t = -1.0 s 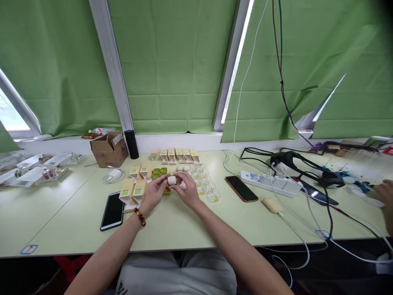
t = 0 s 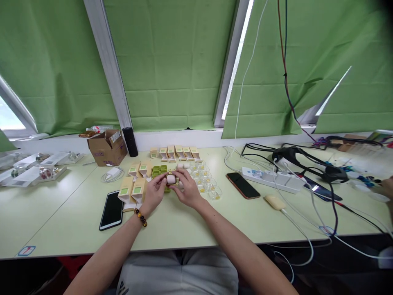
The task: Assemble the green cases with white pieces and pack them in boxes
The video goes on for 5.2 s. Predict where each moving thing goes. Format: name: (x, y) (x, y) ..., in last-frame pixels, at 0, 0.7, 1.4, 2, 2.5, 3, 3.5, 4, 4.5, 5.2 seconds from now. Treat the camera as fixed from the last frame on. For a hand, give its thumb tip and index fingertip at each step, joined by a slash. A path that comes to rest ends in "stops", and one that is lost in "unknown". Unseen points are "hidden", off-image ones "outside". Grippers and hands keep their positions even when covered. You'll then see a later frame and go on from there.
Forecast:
white rounded piece: (171, 179) (170, 180) (172, 181) (167, 179) (156, 170) (156, 169) (178, 187) (190, 192) stops
open green plastic case: (170, 183) (174, 179) (173, 178) (173, 178) (182, 169) (183, 168) (189, 164) (193, 163) (192, 164) (184, 168)
left hand: (166, 179)/(168, 173) (169, 184)/(173, 174) (169, 185)/(176, 175) (169, 180)/(169, 175) (154, 171)/(155, 165) (153, 169)/(155, 167) (174, 190)/(180, 183) (189, 193)/(192, 190) (188, 195)/(194, 192) (181, 184)/(183, 180)
right hand: (171, 185)/(171, 172) (172, 185)/(168, 173) (175, 180)/(167, 173) (170, 184)/(169, 175) (183, 172)/(184, 164) (184, 171)/(185, 163) (190, 166)/(191, 160) (194, 165)/(194, 160) (193, 165)/(193, 160) (185, 173)/(184, 164)

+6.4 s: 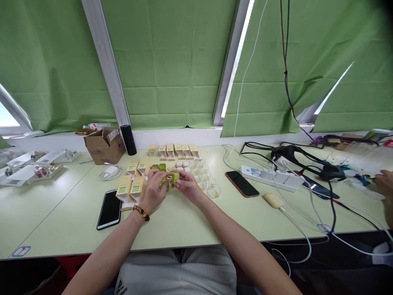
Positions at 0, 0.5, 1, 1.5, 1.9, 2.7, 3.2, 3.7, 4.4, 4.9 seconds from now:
open green plastic case: (174, 177) (173, 176) (172, 174) (173, 176) (171, 176) (171, 178) (163, 169) (160, 167) (159, 169) (164, 179)
left hand: (170, 179)/(172, 175) (167, 179)/(170, 178) (168, 179)/(170, 178) (172, 180)/(171, 170) (171, 180)/(169, 170) (169, 182)/(173, 174) (164, 175)/(159, 164) (157, 167)/(157, 171) (157, 167)/(158, 172) (165, 183)/(163, 189)
right hand: (176, 182)/(173, 172) (173, 182)/(172, 172) (171, 182)/(171, 169) (174, 181)/(174, 168) (177, 179)/(175, 172) (177, 178)/(172, 179) (181, 175)/(177, 176) (178, 185)/(175, 187) (183, 174)/(181, 176) (186, 171)/(184, 173)

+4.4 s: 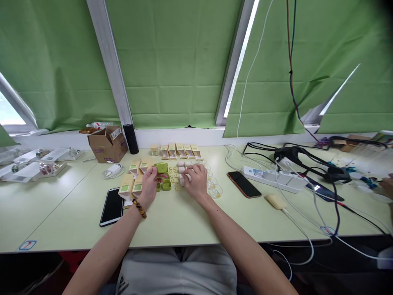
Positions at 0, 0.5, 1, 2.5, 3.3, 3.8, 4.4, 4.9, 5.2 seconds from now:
open green plastic case: (161, 168) (166, 178) (170, 195) stops
small tan box with green label: (155, 149) (155, 149) (155, 149) (155, 149) (155, 149) (155, 149) (158, 148) (165, 144) (175, 167)
left hand: (159, 166)/(160, 171) (167, 182)/(165, 188) (165, 197)/(162, 202) (165, 199)/(163, 202) (155, 160)/(156, 162) (158, 154)/(153, 149) (164, 151)/(158, 149) (161, 152)/(156, 145) (164, 169)/(162, 157)
right hand: (185, 173)/(183, 175) (188, 171)/(185, 173) (186, 173)/(183, 175) (179, 186)/(177, 186) (181, 177)/(179, 179) (178, 179)/(176, 180) (179, 179)/(176, 178) (185, 173)/(181, 168) (187, 177)/(185, 162)

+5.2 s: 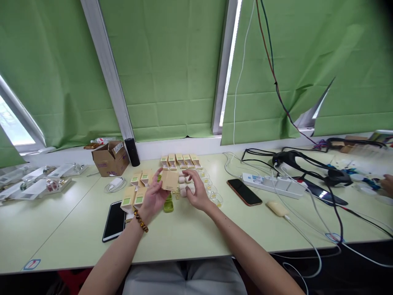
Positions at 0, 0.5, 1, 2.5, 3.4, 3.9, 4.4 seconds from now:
small tan box with green label: (170, 179) (171, 187) (177, 184) (173, 185) (175, 187) stops
left hand: (164, 181)/(162, 169) (166, 183)/(175, 180) (173, 192)/(167, 176) (169, 191)/(169, 179) (167, 194)/(178, 185) (169, 193)/(168, 181) (168, 193)/(173, 180)
right hand: (186, 188)/(183, 173) (176, 197)/(179, 179) (182, 194)/(181, 179) (184, 187)/(185, 177) (179, 195)/(180, 176) (187, 182)/(192, 173) (191, 186)/(183, 182)

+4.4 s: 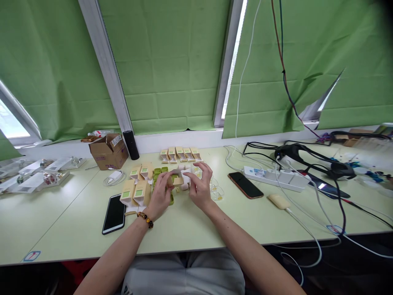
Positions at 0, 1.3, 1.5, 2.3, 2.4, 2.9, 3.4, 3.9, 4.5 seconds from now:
small tan box with green label: (177, 178) (175, 178) (175, 179) (162, 171) (161, 170) (164, 167) (169, 171) (174, 169) (173, 170)
green case with clear lid: hidden hidden hidden (182, 183) (182, 189) (182, 201) stops
left hand: (168, 186)/(173, 173) (167, 188)/(181, 179) (167, 188)/(181, 178) (156, 180)/(159, 166) (156, 180)/(155, 166) (158, 173)/(156, 166) (162, 173)/(165, 169) (169, 181)/(165, 168) (170, 182)/(166, 170)
right hand: (192, 179)/(183, 175) (183, 181)/(180, 179) (182, 180)/(180, 181) (184, 177)/(189, 179) (183, 184)/(186, 185) (184, 198)/(183, 198) (175, 175)/(173, 173) (178, 172)/(178, 170) (176, 174)/(178, 170)

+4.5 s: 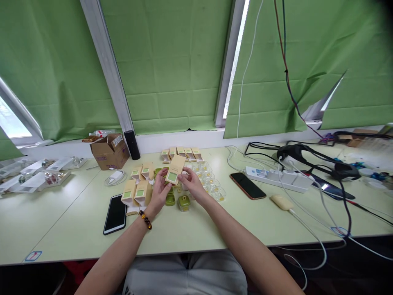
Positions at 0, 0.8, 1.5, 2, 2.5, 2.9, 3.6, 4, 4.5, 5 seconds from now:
small tan box with green label: (175, 170) (177, 171) (176, 171) (177, 173) (179, 173) (179, 172) (176, 169) (180, 187) (146, 158) (150, 150)
left hand: (172, 182)/(168, 170) (174, 189)/(169, 170) (169, 179)/(169, 172) (177, 186)/(169, 172) (173, 180)/(172, 179) (173, 180)/(171, 183) (169, 179)/(167, 178) (168, 184)/(170, 184) (151, 165)/(147, 164) (150, 152)/(147, 152)
right hand: (178, 175)/(179, 170) (181, 172)/(181, 170) (180, 174)/(179, 172) (180, 173)/(178, 170) (181, 174)/(181, 171) (180, 175)/(180, 173) (180, 177)/(182, 172) (182, 176)/(183, 171) (185, 173)/(186, 165) (183, 176)/(182, 168)

